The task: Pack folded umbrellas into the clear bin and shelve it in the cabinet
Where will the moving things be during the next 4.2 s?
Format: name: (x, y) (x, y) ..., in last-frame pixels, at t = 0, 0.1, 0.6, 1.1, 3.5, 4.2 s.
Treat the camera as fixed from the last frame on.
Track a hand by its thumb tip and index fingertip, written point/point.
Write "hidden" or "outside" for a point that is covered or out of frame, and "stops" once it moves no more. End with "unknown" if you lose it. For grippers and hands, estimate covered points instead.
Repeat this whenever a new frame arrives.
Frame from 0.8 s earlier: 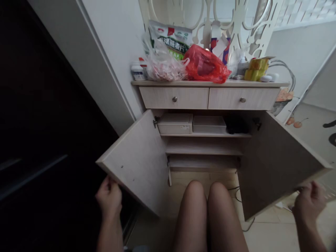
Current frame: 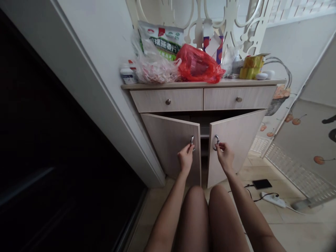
light wood cabinet door: (176, 148) (176, 147) (176, 142) (175, 142) (176, 144) (176, 145)
light wood cabinet door: (234, 147) (232, 146) (232, 141) (232, 140) (232, 142) (233, 143)
left hand: (192, 146)/(193, 145) (195, 142)/(196, 141) (199, 133)/(199, 134) (199, 132)/(200, 132) (197, 126)/(198, 134) (198, 135)/(198, 136)
right hand: (218, 143)/(218, 145) (214, 139)/(214, 142) (208, 131)/(209, 134) (207, 128)/(208, 131) unknown

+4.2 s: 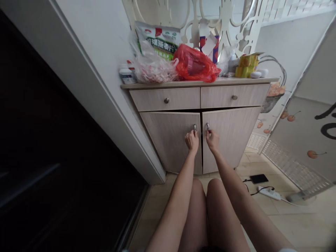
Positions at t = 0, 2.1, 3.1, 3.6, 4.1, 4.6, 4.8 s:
light wood cabinet door: (175, 142) (124, 161) stops
light wood cabinet door: (228, 139) (276, 153) stops
clear plastic bin: hidden (203, 122) (207, 137) (206, 177) stops
left hand: (195, 132)/(196, 133) (139, 158)/(138, 154) (195, 142)/(195, 144) (189, 192)/(193, 194) (183, 183)/(182, 178) stops

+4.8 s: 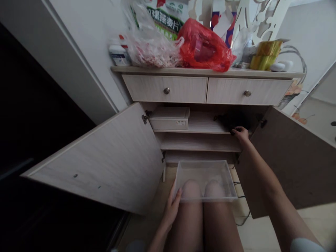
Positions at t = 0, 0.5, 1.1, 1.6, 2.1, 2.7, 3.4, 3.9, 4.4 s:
black plaid folded umbrella: (227, 124) (211, 167) (203, 170) (205, 168) (204, 168) (204, 172) (202, 171) (204, 167) (203, 166)
navy blue folded umbrella: (239, 119) (239, 119) (239, 119) (238, 120) (238, 123) (217, 163) (201, 180) (204, 179) (203, 178)
right hand: (233, 130)/(235, 129) (236, 171)/(233, 166) (219, 169)/(217, 165) (235, 126)/(237, 124) (239, 129)/(241, 125) (240, 167)/(235, 160) (221, 180)/(216, 178) (245, 129)/(245, 126) (243, 127)/(244, 125)

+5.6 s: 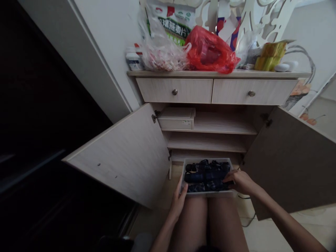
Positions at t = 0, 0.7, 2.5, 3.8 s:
clear plastic bin: (208, 178) (210, 179) (226, 167) (231, 143)
white box drawer casing: (177, 119) (177, 119) (180, 122) (191, 137)
black plaid folded umbrella: (207, 167) (209, 167) (225, 156) (229, 132)
navy blue folded umbrella: (206, 177) (209, 177) (225, 165) (230, 140)
dark patterned folded umbrella: (209, 187) (210, 186) (226, 172) (231, 146)
left hand: (186, 183)/(184, 173) (185, 170)/(187, 170) (161, 123)/(162, 124) (169, 136)/(170, 136)
right hand: (230, 186)/(221, 184) (234, 173)/(227, 169) (252, 165)/(245, 163) (245, 139)/(241, 136)

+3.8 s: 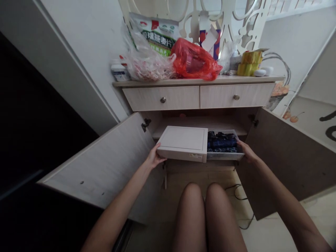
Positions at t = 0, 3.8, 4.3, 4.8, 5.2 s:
light wood cabinet door: (116, 168) (116, 168) (116, 168) (143, 166) (169, 150)
light wood cabinet door: (284, 162) (284, 162) (284, 162) (257, 159) (234, 145)
white box drawer casing: (183, 143) (197, 119) stops
left hand: (160, 145)/(162, 144) (173, 137)/(172, 135) unknown
right hand: (235, 141)/(232, 138) (224, 137)/(229, 131) unknown

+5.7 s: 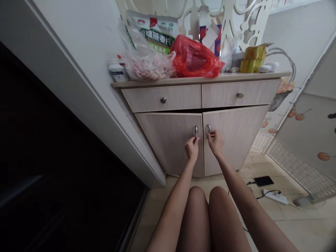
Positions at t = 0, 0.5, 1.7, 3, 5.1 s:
light wood cabinet door: (173, 144) (173, 142) (173, 144) (173, 144) (116, 172)
light wood cabinet door: (232, 140) (232, 138) (234, 141) (233, 140) (287, 163)
left hand: (198, 139)/(198, 138) (199, 133)/(199, 133) (190, 144)/(188, 135) (197, 132)/(198, 133) (142, 181)/(134, 173)
right hand: (208, 132)/(210, 135) (206, 127)/(208, 130) (217, 141)/(215, 127) (208, 130)/(209, 132) unknown

